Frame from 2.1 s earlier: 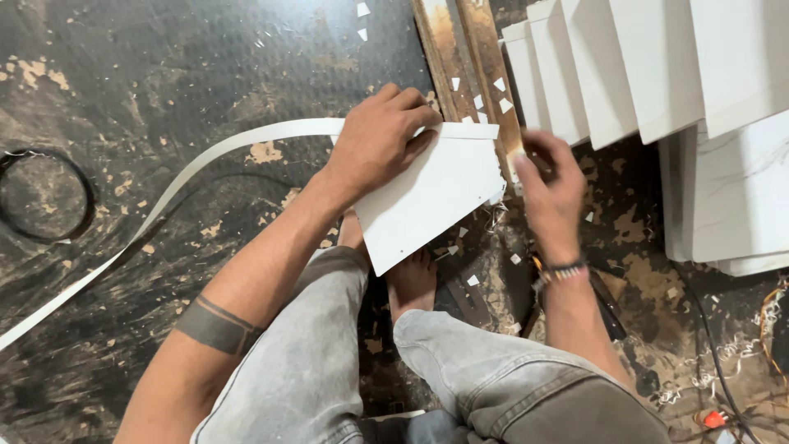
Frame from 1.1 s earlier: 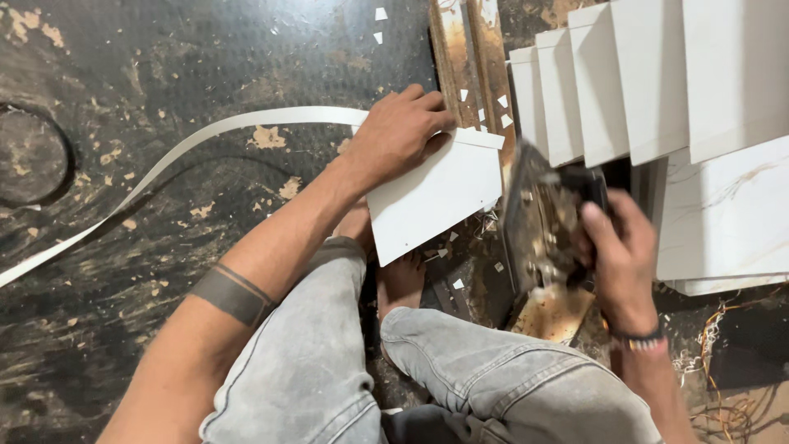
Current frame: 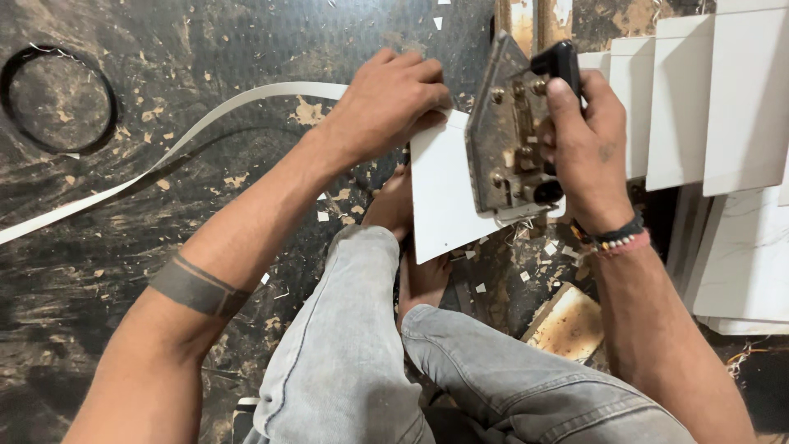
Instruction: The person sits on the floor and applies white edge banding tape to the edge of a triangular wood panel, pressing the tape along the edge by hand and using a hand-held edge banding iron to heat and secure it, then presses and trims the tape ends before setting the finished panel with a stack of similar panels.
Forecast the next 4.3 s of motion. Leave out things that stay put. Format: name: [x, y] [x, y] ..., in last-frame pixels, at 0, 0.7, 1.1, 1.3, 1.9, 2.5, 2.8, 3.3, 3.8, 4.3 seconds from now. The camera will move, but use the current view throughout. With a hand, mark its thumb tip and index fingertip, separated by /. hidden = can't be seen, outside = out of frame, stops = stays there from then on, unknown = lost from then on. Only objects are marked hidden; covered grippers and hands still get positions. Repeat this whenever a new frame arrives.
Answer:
metal iron with black handle: [518, 133] [532, 127] [489, 107] [459, 95] [431, 81] [425, 81] [424, 81] [423, 82] [451, 87] [523, 110]
long white edge banding strip: [203, 121] [199, 115] [186, 123] [174, 124] [168, 132] [145, 126] [175, 160] [183, 156] stops
white triangular wood panel: [449, 185] [454, 170] [439, 170] [428, 177] [428, 188] [421, 190] [421, 190] [421, 190] [422, 172] [440, 161]
left hand: [438, 122]/[441, 109] [439, 109]/[439, 94] [420, 98]/[421, 86] [410, 93]/[407, 79] [404, 80]/[396, 76] [410, 54]/[405, 18] [378, 91]/[389, 61] [354, 120]/[361, 106] [402, 85]/[405, 68] [401, 86]/[405, 80]
right hand: [556, 84]/[551, 96] [578, 85]/[574, 95] [531, 61]/[530, 71] [502, 44]/[505, 55] [470, 29]/[484, 33] [463, 27]/[480, 37] [459, 28]/[480, 34] [455, 24]/[475, 30] [481, 37]/[493, 42] [549, 62]/[556, 66]

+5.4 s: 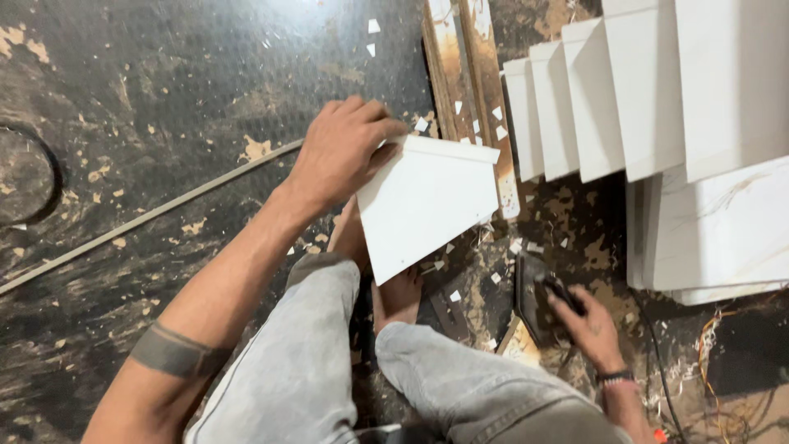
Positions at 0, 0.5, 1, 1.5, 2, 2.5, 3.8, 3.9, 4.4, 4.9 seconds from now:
white triangular wood panel: [422, 200] [417, 198] [416, 198] [412, 197] [413, 199] [403, 204] [419, 197] stops
left hand: [395, 153]/[400, 132] [375, 148]/[371, 128] [371, 150]/[372, 138] [368, 153]/[364, 134] [369, 153]/[367, 137] [364, 140]/[363, 134] [372, 125]/[365, 110] [413, 133]/[380, 134] [420, 114]/[388, 106] [408, 110]/[367, 130]
right hand: [555, 302]/[557, 297] [464, 171]/[473, 146] [461, 164]/[463, 154] [460, 162]/[462, 149] [457, 159]/[461, 154] [353, 99]/[372, 120] [456, 91]/[444, 129] [463, 87]/[443, 116] [469, 87]/[465, 79] [502, 130]/[489, 143]

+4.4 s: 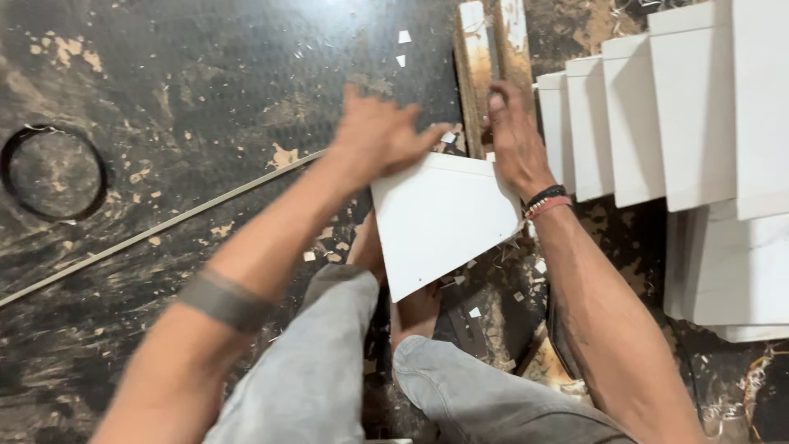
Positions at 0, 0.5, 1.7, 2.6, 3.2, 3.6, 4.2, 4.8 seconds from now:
long white edge banding strip: [173, 221] [173, 221] [173, 221] [173, 221] [173, 221] [117, 244] [128, 276] [319, 241]
white triangular wood panel: [438, 217] [442, 209] [420, 219] [443, 206] [431, 194] [448, 184] [439, 188] [442, 172]
left hand: [448, 127]/[415, 116] [436, 122]/[394, 140] [411, 107]/[389, 120] [433, 161]/[445, 141] [353, 138]/[359, 126] [334, 171]/[335, 140] [284, 173]/[280, 163] [471, 234]/[452, 205]
right hand: [501, 101]/[497, 91] [534, 145]/[519, 157] [423, 112]/[442, 130] [514, 172]/[517, 164] [514, 169]/[505, 177] [532, 169]/[516, 170] [528, 169]/[514, 173] [530, 236]/[505, 230]

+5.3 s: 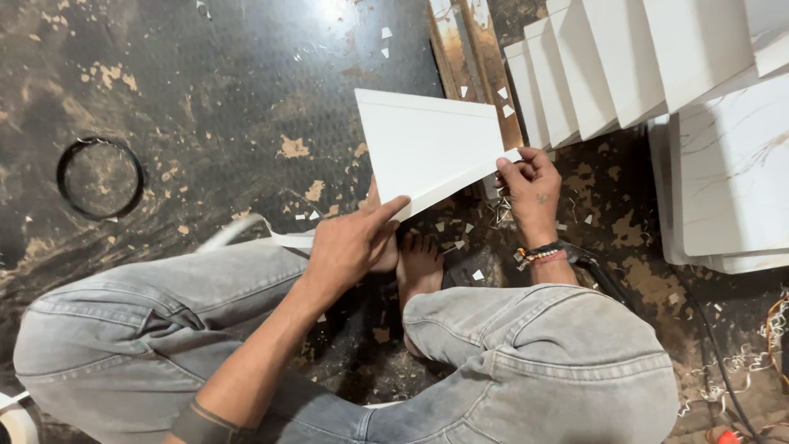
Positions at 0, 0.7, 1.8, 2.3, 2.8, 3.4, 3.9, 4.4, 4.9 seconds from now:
metal iron with black handle: [598, 277] [598, 277] [566, 248] [518, 184] [468, 174] [497, 167] [446, 184] [410, 206] [384, 220]
long white edge banding strip: [271, 234] [274, 227] [270, 225] [268, 224] [264, 224] [264, 226] [260, 227] [251, 224] [255, 223]
white triangular wood panel: [422, 146] [420, 140] [423, 130] [419, 127] [409, 133] [411, 137] [395, 137] [393, 127] [392, 128]
left hand: [395, 226]/[402, 197] [464, 185]/[468, 175] [463, 182]/[467, 178] [460, 181]/[466, 176] [436, 203]/[433, 202] [424, 205]/[419, 206] [423, 206]/[415, 204] [394, 224]/[382, 215] [389, 216]/[386, 216]
right hand: [502, 160]/[514, 151] [498, 156]/[508, 150] [593, 236]/[599, 231] [538, 126]/[553, 144] [489, 123]/[514, 137] [509, 113]/[545, 125] [462, 134]/[491, 138] [420, 153]/[447, 152] [406, 162]/[433, 171]

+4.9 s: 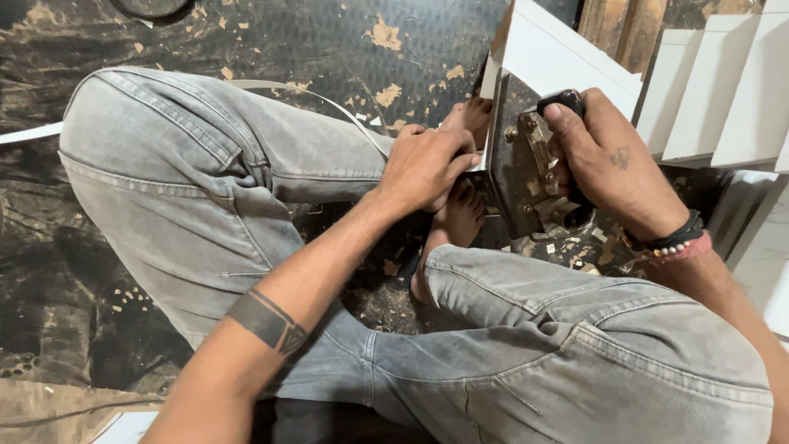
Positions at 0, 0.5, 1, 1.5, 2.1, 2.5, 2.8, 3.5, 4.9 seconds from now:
metal iron with black handle: [535, 160] [513, 167] [535, 169] [557, 170] [590, 158] [618, 162] [602, 160] [657, 171] [716, 226]
long white edge banding strip: [327, 101] [364, 125] [327, 87] [395, 98] stops
white triangular wood panel: [555, 62] [555, 62] [555, 62] [555, 64] [527, 77] [538, 88] [550, 75] [551, 89] [573, 93]
left hand: [475, 158]/[467, 156] [492, 155]/[491, 119] [432, 148]/[433, 121] [479, 162]/[478, 154] [478, 165]/[472, 152] [478, 163]/[473, 152] [476, 163]/[471, 153] [481, 165]/[476, 152] [485, 159]/[477, 124]
right hand: [551, 106]/[563, 130] [555, 109]/[563, 125] [548, 112]/[557, 133] [545, 111]/[563, 125] [581, 115]/[592, 132] [613, 114]/[622, 152] [558, 126]/[567, 147] [667, 132]/[666, 166] [672, 179]/[663, 208]

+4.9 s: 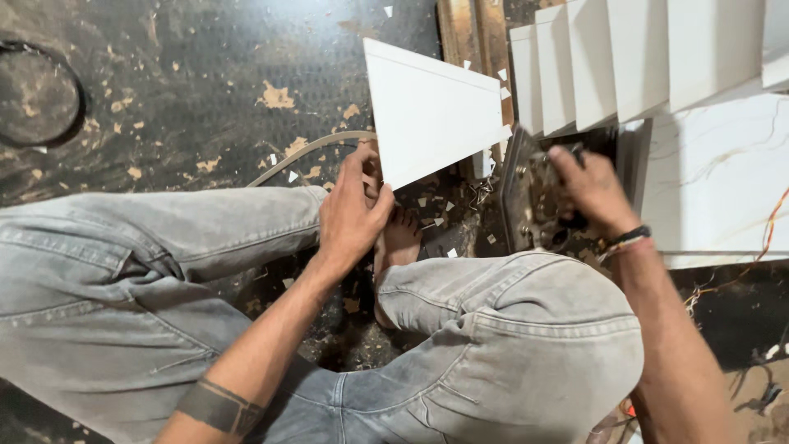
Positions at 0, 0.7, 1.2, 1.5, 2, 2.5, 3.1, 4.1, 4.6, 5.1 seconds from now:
metal iron with black handle: [545, 195] [557, 240] stops
white triangular wood panel: [429, 113] [431, 112] [427, 115] [429, 114] [419, 117] [405, 110] [438, 109] [420, 114] stops
left hand: [388, 185]/[373, 156] [396, 196]/[391, 178] [394, 200]/[392, 179] [395, 199]/[392, 180] [395, 196]/[387, 184] [391, 196]/[384, 183] [385, 198]/[380, 180] [430, 228]/[446, 168] [388, 232]/[408, 184] [388, 228]/[403, 187]
right hand: [553, 153]/[556, 179] [536, 226]/[546, 215] [495, 148]/[507, 125] [501, 144]/[504, 131] [472, 80]/[497, 30] [415, 104]/[427, 81] [368, 161]/[371, 99] [486, 110]/[501, 72] [505, 100]/[509, 67] [498, 137]/[494, 139]

